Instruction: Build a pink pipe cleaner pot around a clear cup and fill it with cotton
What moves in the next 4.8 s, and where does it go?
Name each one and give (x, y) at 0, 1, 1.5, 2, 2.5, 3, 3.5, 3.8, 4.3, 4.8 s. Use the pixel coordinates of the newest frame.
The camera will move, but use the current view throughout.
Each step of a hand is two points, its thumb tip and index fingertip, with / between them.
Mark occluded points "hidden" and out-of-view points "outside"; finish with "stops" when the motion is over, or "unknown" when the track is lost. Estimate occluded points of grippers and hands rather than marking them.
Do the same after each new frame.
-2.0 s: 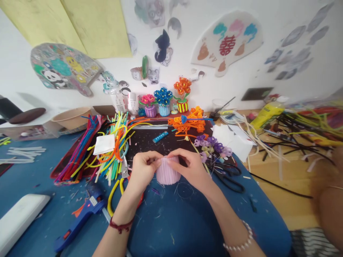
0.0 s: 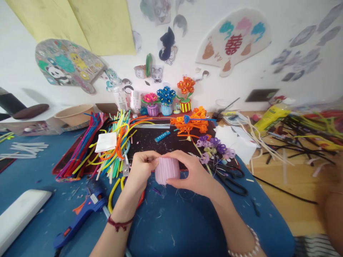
pink pipe cleaner pot: (167, 171) (166, 169) (167, 170) (165, 171) (169, 162) (174, 165) (171, 166) (172, 166) (172, 167) (171, 169)
left hand: (165, 162)/(164, 163) (161, 160)/(163, 161) (161, 161)/(163, 162) (161, 161)/(161, 162) (161, 153)/(162, 154) (158, 160)/(166, 159) (161, 158)/(164, 150) (169, 160)/(168, 147) (171, 166)/(166, 147) (171, 168)/(165, 146)
right hand: (168, 182)/(162, 158) (173, 183)/(161, 155) (167, 177)/(162, 157) (165, 184)/(160, 156) (167, 175)/(167, 145) (171, 169)/(169, 146) (169, 173)/(168, 147) (170, 174)/(168, 148) (169, 174)/(167, 150) (167, 174)/(166, 150)

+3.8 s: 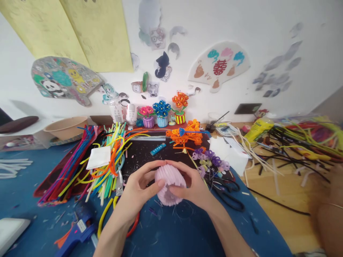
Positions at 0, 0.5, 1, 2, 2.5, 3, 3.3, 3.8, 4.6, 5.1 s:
pink pipe cleaner pot: (170, 184) (169, 185) (169, 187) (175, 181) (176, 183) (177, 185) (177, 185) (175, 187) (175, 188) (174, 190)
left hand: (167, 179)/(166, 164) (169, 184)/(163, 164) (169, 187)/(162, 162) (173, 197)/(171, 169) (174, 196)/(172, 172) (177, 202)/(173, 173) (175, 200)/(170, 169) (173, 200)/(170, 173) (169, 191)/(174, 172) (166, 186)/(173, 174)
right hand: (168, 193)/(165, 164) (167, 193)/(164, 166) (165, 192)/(163, 166) (166, 194)/(171, 166) (166, 195)/(171, 169) (165, 198)/(171, 169) (164, 205)/(171, 169) (165, 207)/(169, 169) (164, 202)/(170, 172) (166, 199)/(169, 174)

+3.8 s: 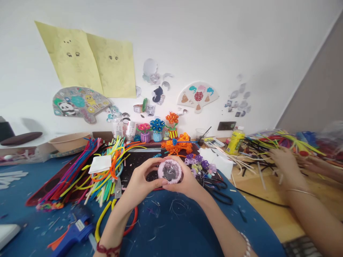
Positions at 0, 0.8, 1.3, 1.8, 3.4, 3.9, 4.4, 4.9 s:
pink pipe cleaner pot: (170, 172) (170, 174) (170, 176) (170, 176) hidden (172, 172) (171, 169) (179, 159)
left hand: (169, 181)/(166, 162) (166, 173)/(169, 162) (163, 170)/(168, 164) (166, 177)/(167, 166) (164, 170)/(166, 168) (162, 167)/(163, 166) (172, 177)/(172, 178) (120, 162)/(120, 171)

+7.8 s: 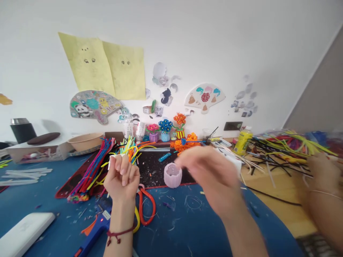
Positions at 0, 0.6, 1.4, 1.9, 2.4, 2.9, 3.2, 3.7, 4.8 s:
left hand: (114, 156)/(116, 170) (137, 152)/(138, 162) (123, 155)/(127, 160) (158, 158)/(159, 151) (167, 163)/(165, 166) (160, 159)/(162, 157) (172, 163)/(173, 159) (184, 170)/(184, 173) outside
right hand: (180, 164)/(171, 159) (158, 136)/(165, 147) (151, 172)/(157, 177) (152, 146)/(152, 145) (168, 159)/(166, 155) (206, 163)/(196, 166) (220, 158)/(193, 158) (200, 172)/(181, 165) (249, 198)/(241, 195)

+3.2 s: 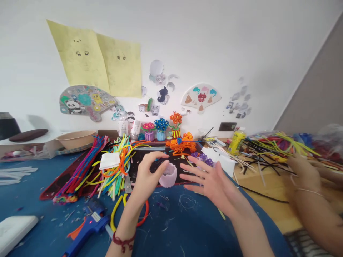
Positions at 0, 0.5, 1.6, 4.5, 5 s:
left hand: (166, 162)/(167, 158) (179, 170)/(179, 173) outside (154, 172)/(168, 177) (169, 159)/(166, 162)
right hand: (215, 157)/(188, 157) (195, 171)/(176, 164) (242, 197)/(234, 194) unknown

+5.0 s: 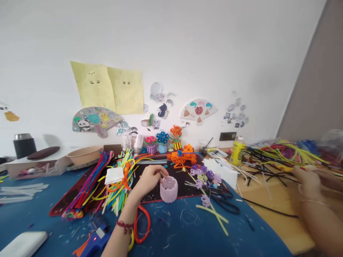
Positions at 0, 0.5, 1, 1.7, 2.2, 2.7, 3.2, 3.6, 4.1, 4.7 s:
pink pipe cleaner pot: (169, 189) (170, 188) (167, 173) (174, 177) (171, 180) (171, 180) (171, 182) (171, 185) stops
left hand: (170, 172)/(168, 175) (171, 195)/(170, 172) (165, 181)/(165, 159) (175, 180)/(173, 164) (168, 171)/(169, 165) (169, 173)/(169, 166) (169, 174)/(170, 169) (169, 173)/(170, 173) (167, 173)/(169, 175) (133, 164)/(130, 161)

